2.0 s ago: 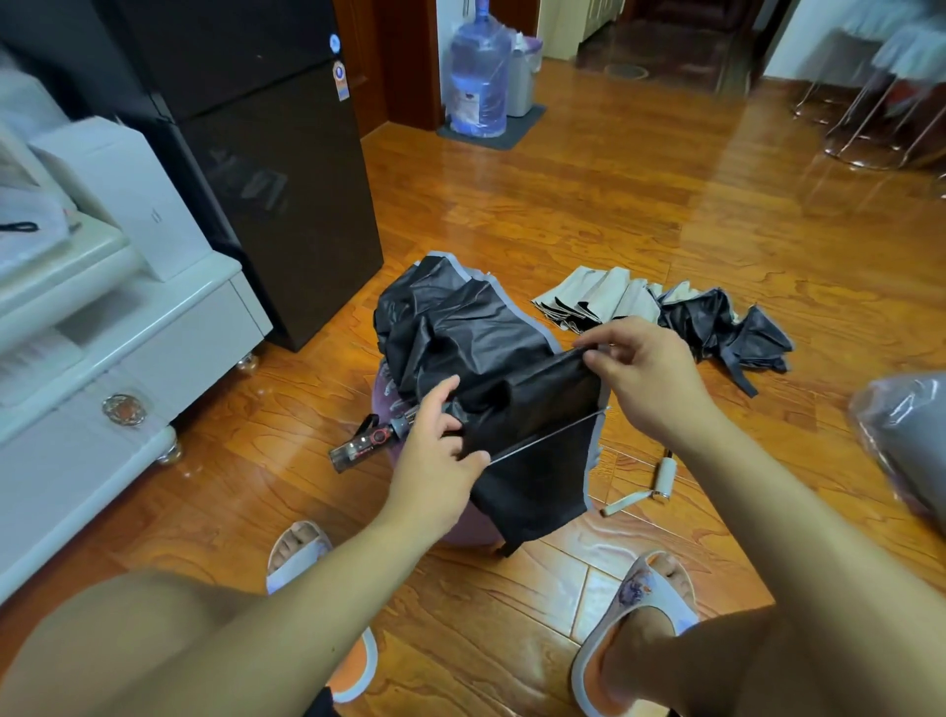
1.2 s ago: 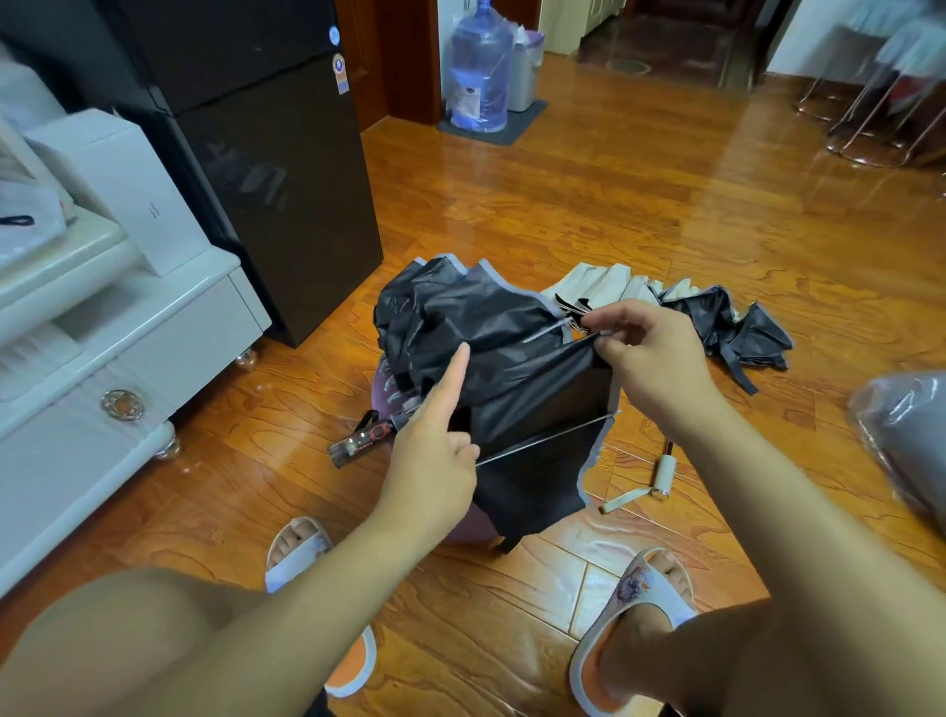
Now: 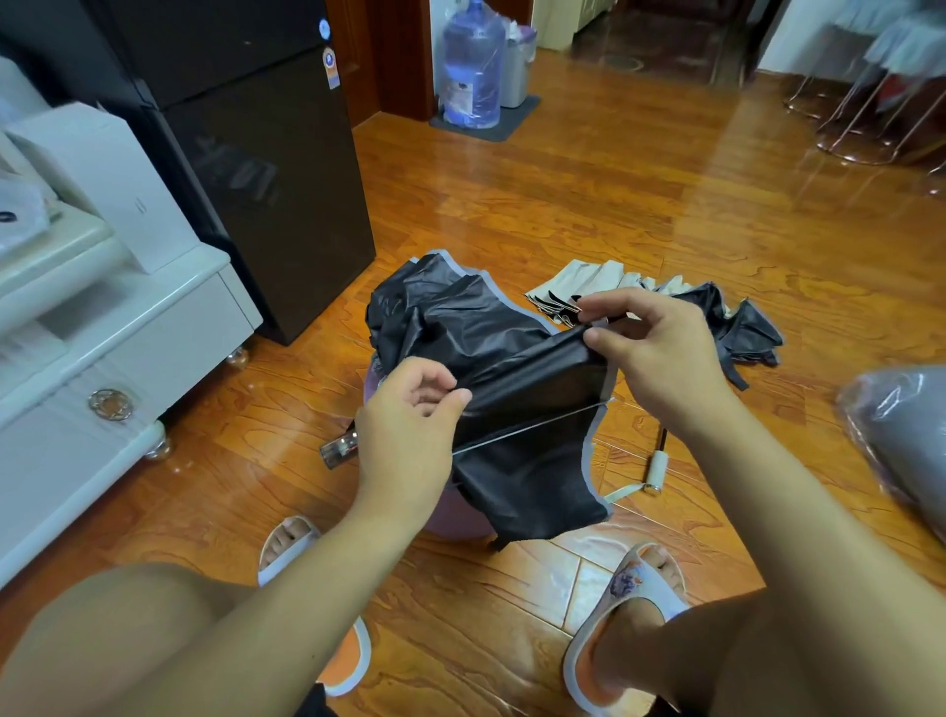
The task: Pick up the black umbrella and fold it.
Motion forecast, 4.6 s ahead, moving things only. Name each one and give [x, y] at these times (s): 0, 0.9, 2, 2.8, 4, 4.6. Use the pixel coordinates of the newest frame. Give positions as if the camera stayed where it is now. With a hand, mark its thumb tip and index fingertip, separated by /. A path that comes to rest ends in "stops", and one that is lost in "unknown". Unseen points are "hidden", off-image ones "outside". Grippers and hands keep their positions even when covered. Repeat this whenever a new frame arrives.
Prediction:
left hand: [463, 392]/[459, 386] [449, 386]/[463, 364] [459, 393]/[463, 370] [414, 395]/[412, 384] [452, 422]/[455, 429] [473, 416]/[473, 421]
right hand: [589, 329]/[580, 302] [600, 316]/[597, 292] [594, 333]/[586, 301] [596, 432]/[585, 427] [547, 294]/[555, 308] [574, 278]/[556, 275]

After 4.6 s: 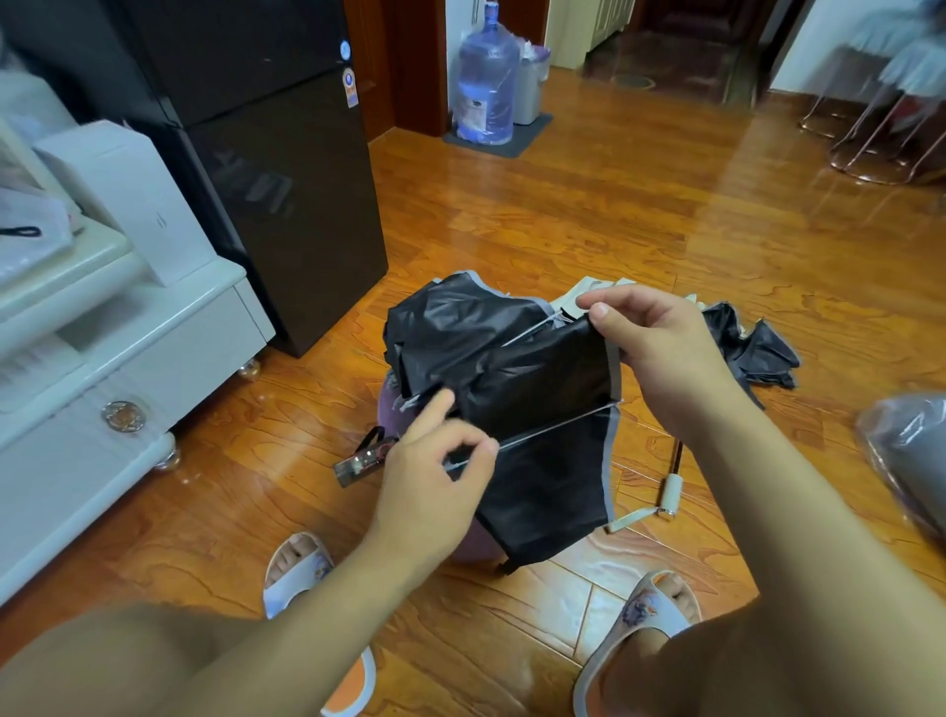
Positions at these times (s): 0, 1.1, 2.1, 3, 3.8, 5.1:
black umbrella with lavender trim: [506, 414] [501, 414] [505, 416] [484, 413] [483, 398] [480, 402]
left hand: [490, 443]/[491, 449] [466, 395]/[456, 362] [462, 424]/[477, 406] [393, 371]/[398, 363] [441, 353]/[452, 369] [449, 401]/[429, 326]
right hand: [597, 306]/[578, 302] [580, 312]/[568, 305] [590, 350]/[580, 353] [513, 317]/[511, 311] [548, 281]/[534, 279] [537, 264]/[524, 260]

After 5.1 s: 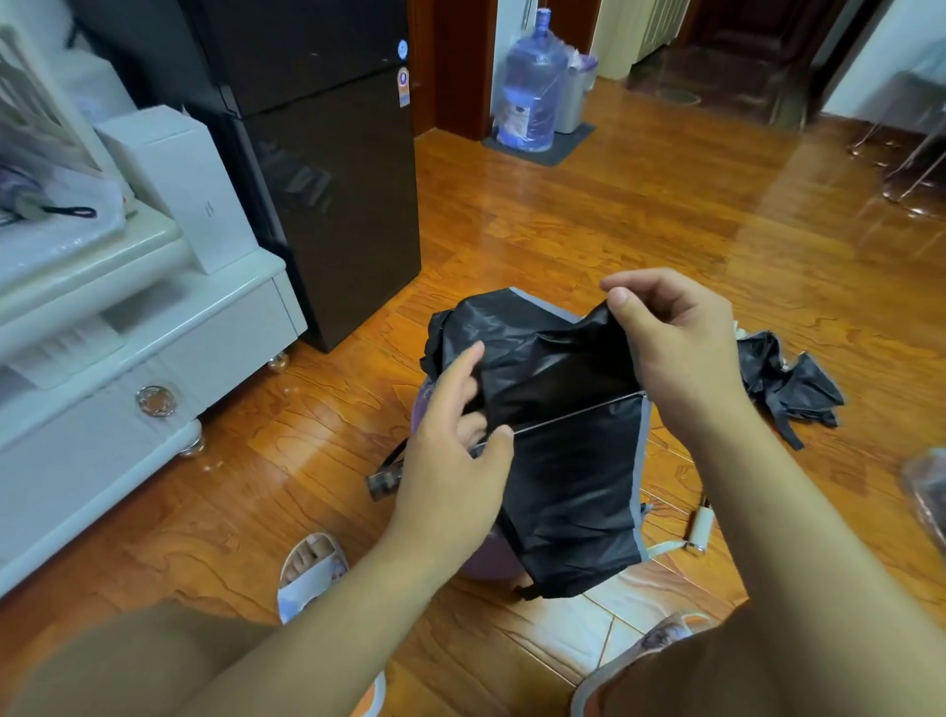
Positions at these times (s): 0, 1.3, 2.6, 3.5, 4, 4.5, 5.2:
black umbrella with lavender trim: [542, 432] [539, 437] [534, 439] [522, 431] [523, 434] [538, 437] [533, 434]
left hand: [508, 427]/[496, 347] [479, 387]/[462, 365] [508, 516]/[513, 518] [524, 581]/[549, 547] [462, 402]/[474, 419] [506, 407]/[505, 374] [494, 393]/[488, 406]
right hand: [613, 289]/[602, 283] [600, 303]/[592, 286] [622, 509]/[620, 519] [522, 286]/[530, 281] [591, 340]/[575, 338] [605, 316]/[589, 311] [605, 297]/[590, 293]

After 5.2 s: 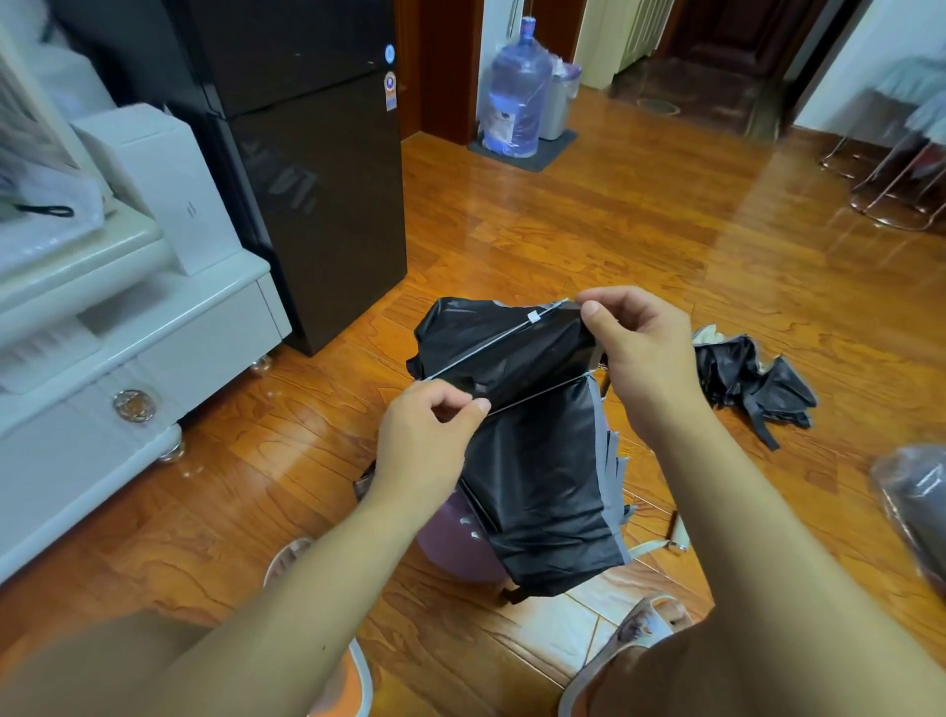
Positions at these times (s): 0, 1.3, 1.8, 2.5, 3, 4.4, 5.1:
left hand: [481, 396]/[476, 409] [469, 404]/[467, 389] [493, 489]/[498, 486] [520, 545]/[533, 521] [508, 517]/[518, 510] [456, 397]/[460, 412] [473, 378]/[471, 404]
right hand: [589, 302]/[575, 298] [584, 345]/[575, 342] [601, 481]/[597, 482] [561, 538]/[529, 484] [560, 463]/[540, 464] [588, 344]/[577, 341] [574, 300]/[562, 293]

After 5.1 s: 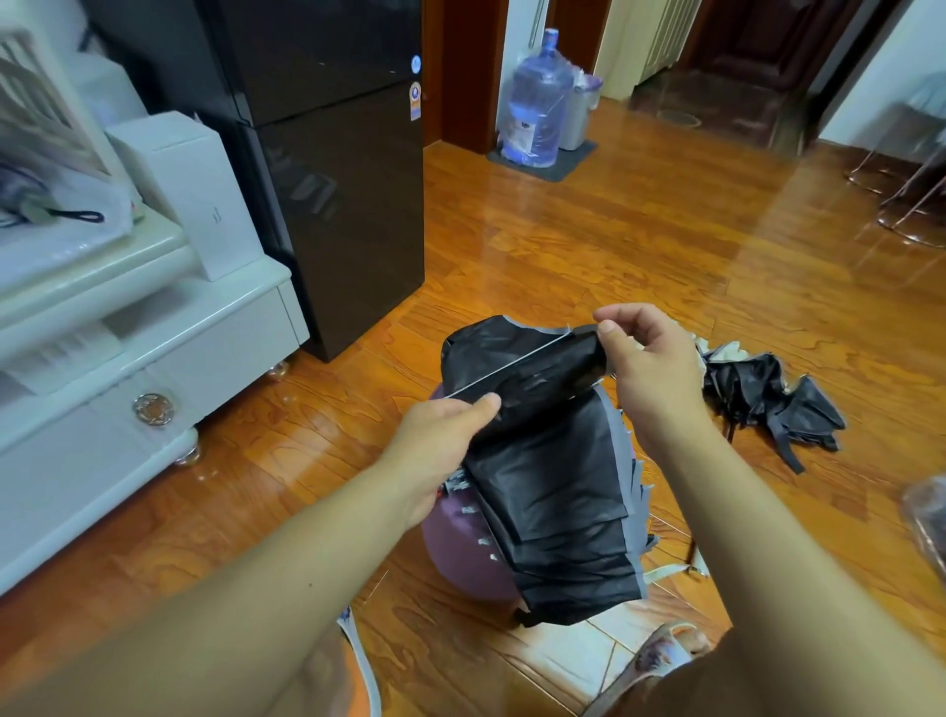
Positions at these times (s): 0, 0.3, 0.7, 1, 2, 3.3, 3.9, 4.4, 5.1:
left hand: [499, 396]/[496, 423] [492, 422]/[498, 416] [489, 409]/[492, 386] [490, 429]/[488, 433] [502, 541]/[521, 534] [513, 550]/[485, 430] [492, 511]/[500, 440] [463, 476]/[483, 422] [503, 409]/[469, 375]
right hand: [606, 319]/[594, 312] [612, 311]/[601, 306] [604, 308]/[595, 301] [553, 402]/[552, 347] [555, 502]/[536, 461] [532, 560]/[505, 457] [593, 447]/[605, 397] [590, 435]/[606, 377] [587, 439]/[594, 419]

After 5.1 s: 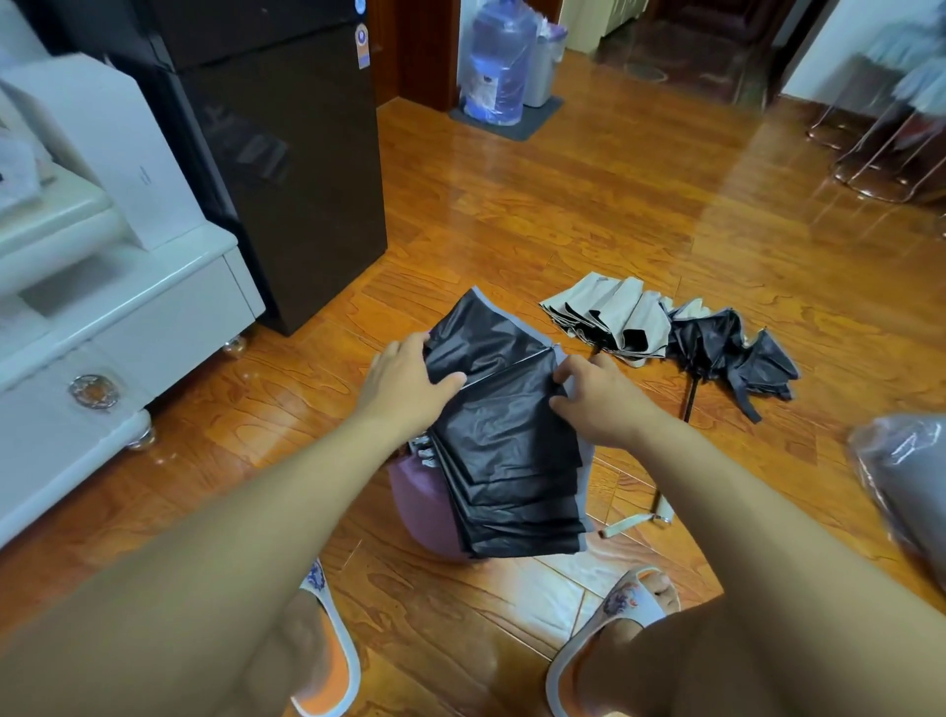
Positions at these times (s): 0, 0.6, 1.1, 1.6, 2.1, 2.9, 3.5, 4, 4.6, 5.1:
left hand: [463, 372]/[429, 339] [466, 432]/[471, 419] [454, 394]/[446, 387] [442, 375]/[449, 384] [439, 362]/[437, 322] [437, 369]/[439, 343] [456, 373]/[456, 350] [456, 426]/[462, 429] [460, 512]/[482, 503] [469, 528]/[494, 499]
right hand: [550, 397]/[557, 378] [523, 334]/[536, 310] [548, 299]/[542, 271] [563, 305]/[555, 290] [562, 295]/[552, 282] [549, 294]/[542, 282] [558, 293]/[548, 282] [585, 404]/[566, 410] [523, 336]/[536, 319] [524, 308]/[538, 307]

